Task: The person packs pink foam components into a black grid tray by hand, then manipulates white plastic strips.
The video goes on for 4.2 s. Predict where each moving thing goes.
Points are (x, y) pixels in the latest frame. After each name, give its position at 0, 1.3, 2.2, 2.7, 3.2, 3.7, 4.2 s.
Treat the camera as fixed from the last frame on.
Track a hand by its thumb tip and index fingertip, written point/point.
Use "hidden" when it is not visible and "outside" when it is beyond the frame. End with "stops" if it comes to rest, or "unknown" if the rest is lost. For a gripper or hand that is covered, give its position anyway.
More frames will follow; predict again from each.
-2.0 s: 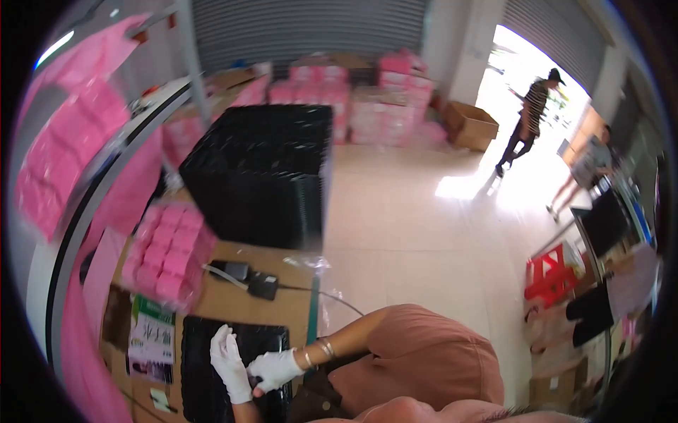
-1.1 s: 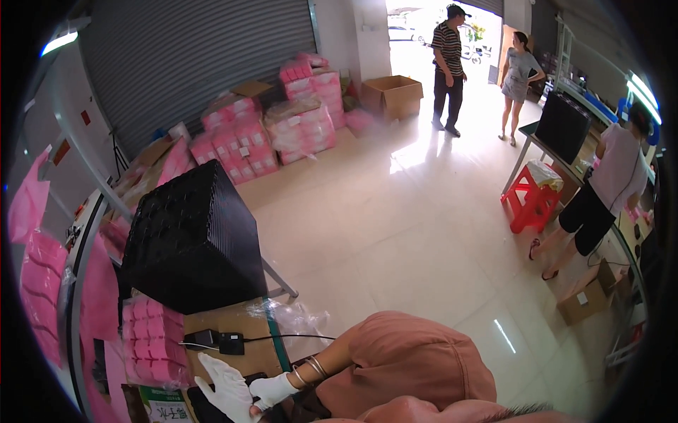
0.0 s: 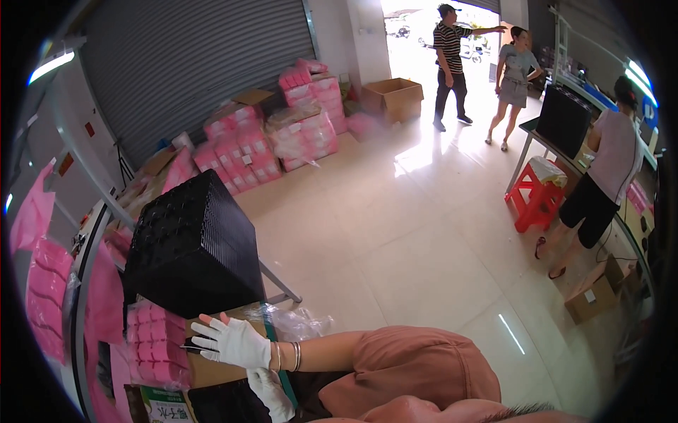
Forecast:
left hand: (257, 367)/(260, 357) (316, 378)/(310, 376) (318, 383)/(311, 378) (308, 418)/(294, 411) outside outside outside/(193, 417)
right hand: (224, 315)/(199, 317) (241, 373)/(240, 371) (248, 404)/(248, 406) outside (177, 390)/(183, 404) (174, 364)/(171, 363) (136, 343)/(138, 344)

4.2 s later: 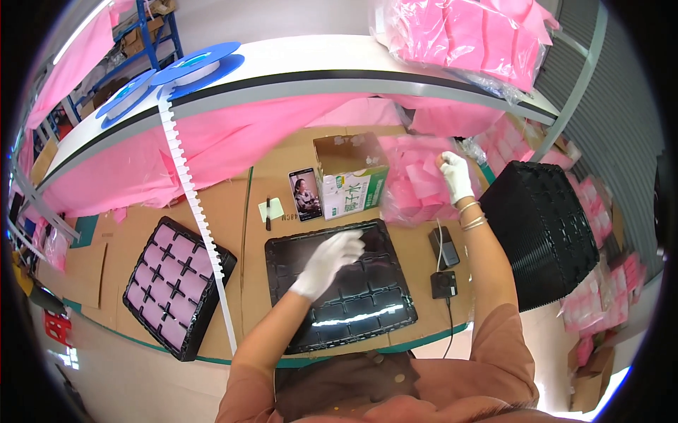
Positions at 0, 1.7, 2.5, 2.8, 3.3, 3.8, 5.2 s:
pink foam grid sheet: (422, 180) (321, 283) (312, 281) (305, 286) (303, 281) (324, 274) (335, 276)
left hand: (346, 239)/(362, 240) (286, 315)/(286, 295) (284, 316)/(265, 291) (276, 326)/(259, 310) (279, 304)/(254, 275) (289, 301)/(271, 269) (287, 305)/(271, 281)
right hand: (435, 162)/(434, 166) (358, 270)/(365, 269) (340, 281)/(360, 269) (337, 284)/(358, 272) (332, 276)/(350, 264) (373, 249)/(375, 251) (396, 242)/(382, 228)

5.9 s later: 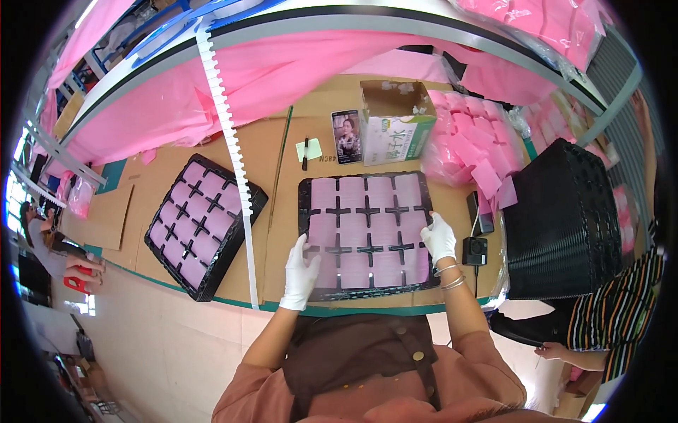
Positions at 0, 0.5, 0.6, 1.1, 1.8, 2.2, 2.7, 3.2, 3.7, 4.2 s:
black plastic grid tray: (368, 235) (368, 235) (368, 235) (368, 235) (368, 235) (368, 235) (368, 235) (368, 235) (367, 234) (263, 227)
pink foam grid sheet: (368, 231) (367, 234) (367, 234) (368, 234) (370, 236) (368, 236) (369, 236) (369, 236) (367, 234) (262, 228)
left hand: (317, 260)/(303, 237) (315, 265)/(301, 242) (316, 267)/(303, 243) (329, 232)/(325, 216) (312, 225)/(306, 210) (345, 217)/(340, 199) (334, 242)/(332, 229) (326, 276)/(314, 245) (317, 270)/(301, 259) (221, 308)/(204, 294)
right hand: (426, 230)/(432, 212) (421, 227)/(432, 213) (423, 228)/(433, 213) (415, 203)/(413, 195) (413, 189)/(410, 185) (403, 186)/(398, 186) (404, 222)/(406, 220) (418, 265)/(414, 237) (441, 226)/(444, 227) (423, 219)/(406, 213)

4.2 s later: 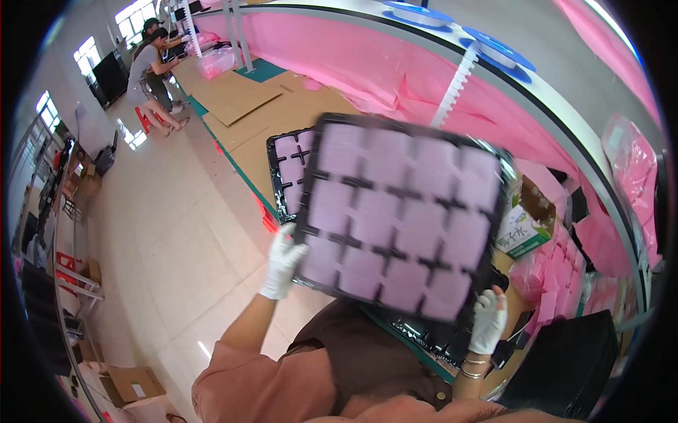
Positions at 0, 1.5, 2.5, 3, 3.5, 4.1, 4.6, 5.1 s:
black plastic grid tray: (400, 220) (327, 170) stops
pink foam grid sheet: (400, 220) (327, 169) stops
white notched tape strip: (456, 87) (456, 87) (456, 87) (456, 87) (401, 191) (408, 154) (412, 156) (446, 150)
left hand: (307, 249)/(298, 226) (291, 353)/(294, 347) (315, 367)/(320, 367) (292, 347)/(291, 345) (308, 295)/(309, 291) (296, 269)/(314, 262) (372, 192)/(369, 175) (408, 253)/(409, 253)

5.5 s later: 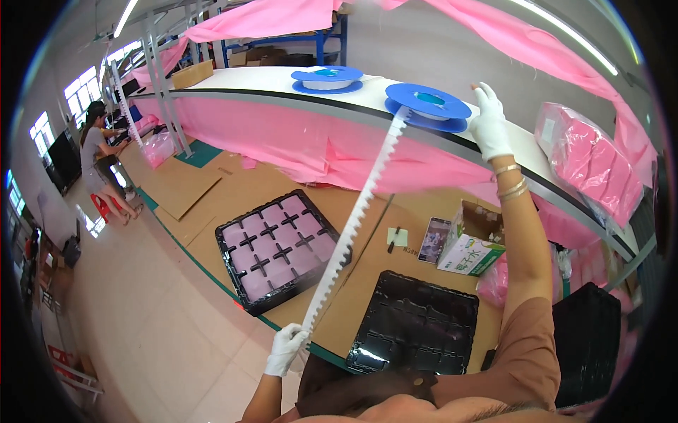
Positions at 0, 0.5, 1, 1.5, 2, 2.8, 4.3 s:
white notched tape strip: (357, 217) (358, 233) (352, 220) (349, 220) (350, 230) (350, 236) (366, 227)
small white tape tab: hidden hidden hidden (379, 315) (397, 290) stops
left hand: (309, 332)/(311, 331) (316, 354)/(317, 355) (353, 315)/(355, 313) (346, 312)/(345, 310) (339, 318)/(339, 318) (346, 312)/(351, 314) (364, 332)/(357, 333)
right hand: (474, 114)/(471, 92) (473, 148)/(467, 130) (367, 325)/(364, 325) (390, 312)/(390, 310) (403, 286)/(404, 278) (382, 333)/(383, 332) (466, 308)/(467, 307)

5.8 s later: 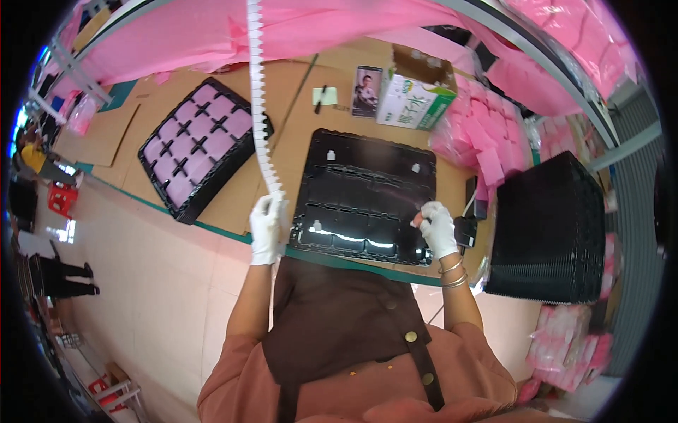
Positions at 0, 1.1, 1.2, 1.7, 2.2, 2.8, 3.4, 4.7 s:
small white tape tab: (414, 223) (413, 237) (414, 237) hidden hidden hidden hidden hidden
left hand: (281, 195)/(286, 198) (308, 237)/(305, 230) (308, 238)/(305, 230) (308, 238)/(306, 232) (309, 240)/(306, 237) (308, 240)/(305, 237) (313, 240)/(308, 240) (316, 242)/(311, 241)
right hand: (418, 225)/(419, 222) (421, 238)/(418, 233) (420, 237)/(418, 233) (429, 182)/(428, 181) (423, 165)/(423, 164) (398, 159)/(395, 158) (346, 159)/(341, 155) (331, 224)/(329, 222)

